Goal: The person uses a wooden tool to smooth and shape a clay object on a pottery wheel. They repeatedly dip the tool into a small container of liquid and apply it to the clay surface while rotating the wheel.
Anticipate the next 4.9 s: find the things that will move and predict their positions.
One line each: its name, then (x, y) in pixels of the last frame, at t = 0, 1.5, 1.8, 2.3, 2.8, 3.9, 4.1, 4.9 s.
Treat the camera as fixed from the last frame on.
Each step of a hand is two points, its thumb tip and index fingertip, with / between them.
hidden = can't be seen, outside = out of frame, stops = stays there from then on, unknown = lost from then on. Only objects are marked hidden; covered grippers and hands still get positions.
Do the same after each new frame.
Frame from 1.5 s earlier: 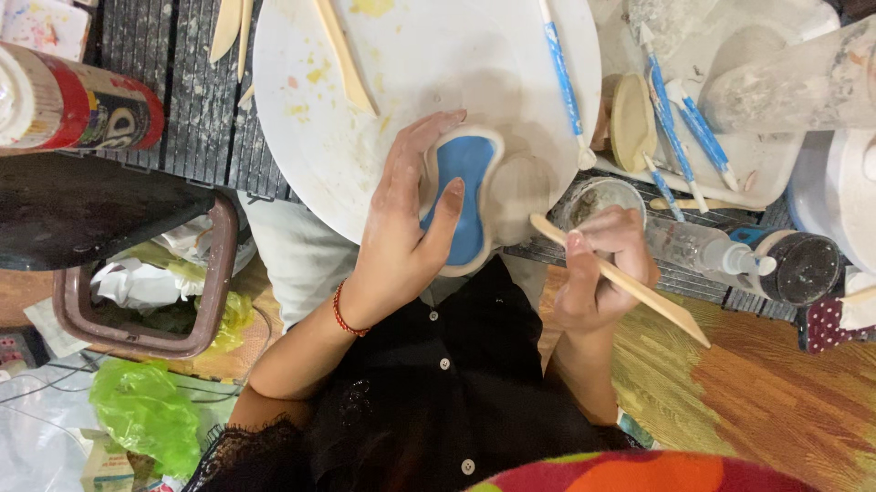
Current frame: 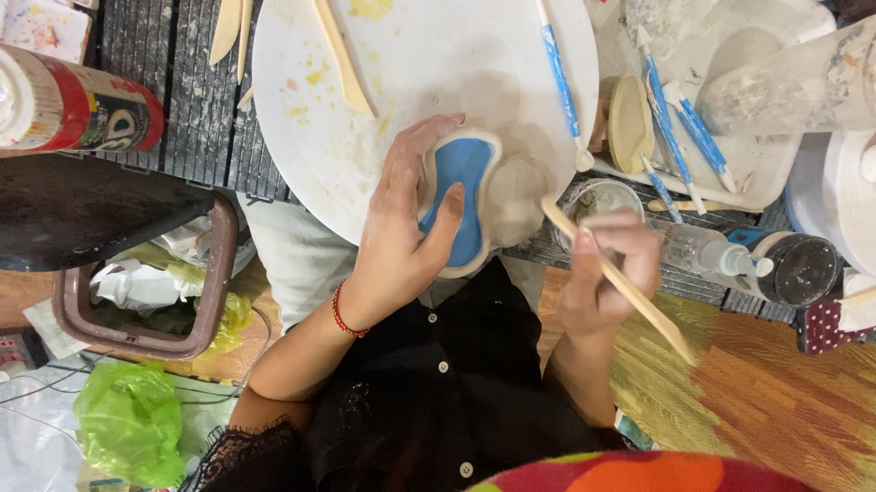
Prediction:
wooden modeling tool: (619, 280) (620, 287) (611, 306) (567, 320) (560, 320) (548, 327) (570, 313) (557, 309)
right hand: (586, 224)/(593, 235) (587, 238)/(592, 248) (577, 258)/(587, 265) (545, 269)/(553, 275) (546, 283)/(563, 281) (533, 294)/(544, 289) (561, 279)/(570, 278) (539, 266)/(552, 270)

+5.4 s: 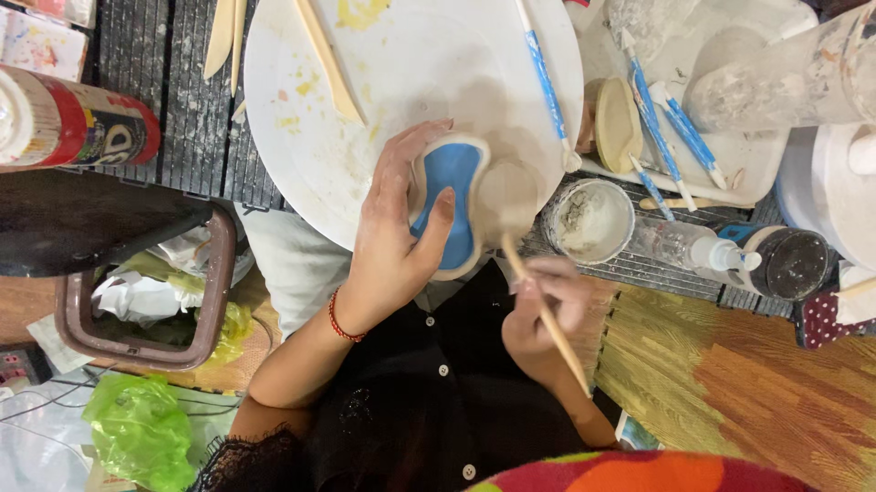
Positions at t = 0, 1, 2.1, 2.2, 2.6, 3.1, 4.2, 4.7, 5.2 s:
wooden modeling tool: (546, 316) (535, 317) (530, 319) (537, 321) (546, 316) (550, 312) (524, 306) (552, 301) (519, 316)
clay piece with blue top: (453, 206) (451, 209) (449, 206) (450, 207) (450, 206) (448, 207) (449, 206) (448, 207) (422, 207)
left hand: (447, 196)/(438, 131) (447, 197)/(436, 132) (446, 196)/(435, 136) (448, 197)/(435, 136) (448, 196)/(433, 139) (445, 198)/(436, 137) (447, 199)/(438, 135) (443, 194)/(435, 134) (406, 178)/(409, 131)
right hand: (525, 278)/(542, 277) (518, 281)/(530, 280) (513, 289)/(532, 283) (520, 287)/(541, 284) (527, 285)/(546, 277) (531, 279)/(549, 274) (502, 282)/(506, 277) (525, 277)/(541, 273) (492, 302)/(494, 295)

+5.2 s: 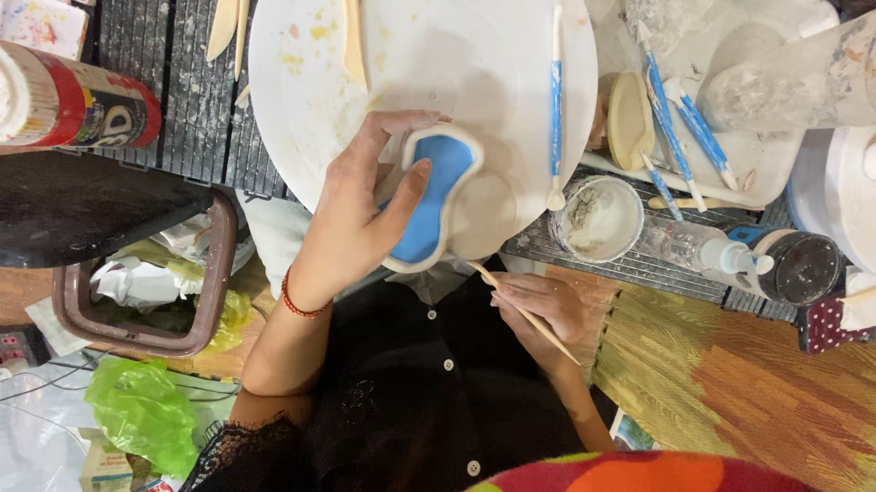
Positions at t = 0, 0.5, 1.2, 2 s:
wooden modeling tool: (526, 313) (530, 318) (552, 305) (551, 329)
right hand: (499, 298)/(501, 291) (496, 300)/(499, 295) (521, 291)/(534, 288) (530, 303)/(509, 299)

